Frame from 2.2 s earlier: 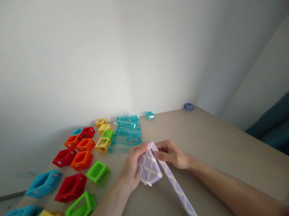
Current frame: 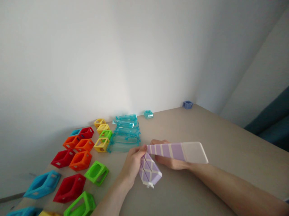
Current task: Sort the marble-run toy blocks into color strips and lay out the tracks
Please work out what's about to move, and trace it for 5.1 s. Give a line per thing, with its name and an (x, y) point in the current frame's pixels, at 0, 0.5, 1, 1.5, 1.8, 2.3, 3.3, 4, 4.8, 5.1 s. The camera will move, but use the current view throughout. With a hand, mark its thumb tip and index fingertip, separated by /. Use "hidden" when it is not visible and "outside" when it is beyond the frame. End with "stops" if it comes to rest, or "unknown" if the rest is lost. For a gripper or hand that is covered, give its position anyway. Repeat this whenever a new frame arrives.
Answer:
purple and white snake puzzle: (158, 152) (161, 150) (160, 148) (160, 146) (164, 145) (170, 153) (163, 148) (177, 141) (183, 142) (178, 136)
left hand: (148, 144)/(148, 157) (153, 148)/(152, 162) (153, 150)/(153, 165) (158, 152)/(156, 154) (158, 151)/(157, 155) (151, 150)/(156, 154) (158, 154)/(163, 159) (149, 144)/(153, 146) (139, 142)/(146, 143) (150, 145)/(146, 143)
right hand: (154, 159)/(156, 154) (153, 155)/(161, 161) (152, 149)/(162, 156) (157, 138)/(164, 151) (155, 143)/(163, 153) (161, 159)/(158, 165) (158, 143)/(165, 151) (161, 141)/(165, 148) (160, 142)/(169, 150) (158, 139)/(166, 148)

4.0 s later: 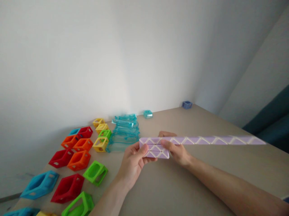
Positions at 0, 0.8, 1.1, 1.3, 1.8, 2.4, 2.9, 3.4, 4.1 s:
purple and white snake puzzle: (176, 141) (183, 142) (178, 136) (178, 137) (174, 139) (176, 144) (180, 157) (176, 165) (170, 134)
left hand: (149, 144)/(153, 146) (139, 142)/(146, 143) (149, 145)/(146, 143) (146, 142)/(145, 144) (137, 138)/(139, 142) (148, 142)/(150, 147) (151, 144)/(148, 153) (148, 146)/(150, 159) (158, 152)/(156, 159)
right hand: (160, 141)/(165, 148) (160, 142)/(169, 150) (158, 139)/(165, 147) (158, 141)/(167, 150) (158, 142)/(166, 150) (152, 149)/(158, 158) (150, 159)/(163, 162) (151, 165)/(161, 164) (162, 138)/(171, 144)

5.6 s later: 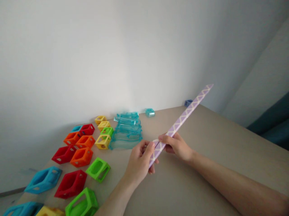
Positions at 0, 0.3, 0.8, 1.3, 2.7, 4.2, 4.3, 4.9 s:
purple and white snake puzzle: (174, 130) (172, 130) (170, 131) (176, 130) (189, 143) (177, 140) (176, 135) (177, 142)
left hand: (154, 142)/(155, 149) (154, 143)/(153, 155) (150, 149)/(155, 154) unknown
right hand: (158, 138)/(166, 145) (160, 135)/(167, 144) (158, 150)/(161, 157) (161, 141)/(164, 147) (161, 144)/(163, 152) (172, 152)/(172, 158) (168, 145)/(164, 151) (203, 115)/(214, 111)

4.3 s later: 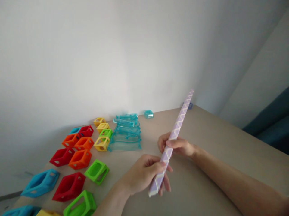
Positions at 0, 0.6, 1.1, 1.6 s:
purple and white snake puzzle: (174, 137) (175, 144) (171, 148) (166, 151)
left hand: (167, 162)/(172, 171) (148, 158)/(151, 159) (139, 158)/(145, 157) (149, 159)/(155, 156)
right hand: (167, 147)/(163, 152) (201, 117)/(212, 113) (192, 119)/(191, 116) (177, 128)/(177, 124)

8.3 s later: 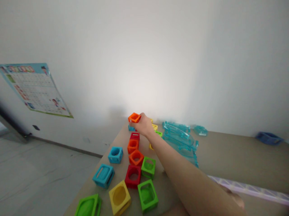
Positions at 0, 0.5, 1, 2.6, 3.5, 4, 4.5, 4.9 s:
orange cube block: (135, 118) (153, 140) (159, 171) hidden (209, 160) (206, 163) (206, 164) (203, 164)
orange cube block: (136, 158) (136, 158) (136, 158) (138, 131) (176, 147) (185, 156) (186, 156) (179, 148)
yellow cube block: (120, 197) (120, 197) (122, 199) (132, 179) stops
light blue cube block: (104, 176) (104, 176) (107, 178) (110, 168) stops
green cube block: (89, 206) (89, 206) (100, 209) (114, 182) stops
right hand: (131, 123)/(138, 119) (151, 145)/(155, 142) (164, 189)/(158, 169) unknown

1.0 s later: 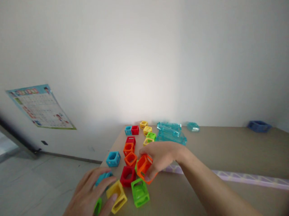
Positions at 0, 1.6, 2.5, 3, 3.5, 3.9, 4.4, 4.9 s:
orange cube block: (145, 167) hidden (188, 153) (187, 156) stops
orange cube block: (131, 159) (129, 135) (162, 145) (170, 152) (170, 151) (164, 145) (171, 151) (171, 150)
yellow cube block: (117, 196) (128, 178) stops
light blue cube block: (103, 179) (107, 170) stops
green cube block: (98, 206) (112, 183) stops
left hand: (114, 198)/(120, 183) (129, 133)/(130, 135) (162, 144)/(164, 146) (168, 146)/(176, 157) (176, 152)/(168, 142) (169, 146)/(161, 137) (173, 151)/(167, 140) (182, 158)/(169, 139)

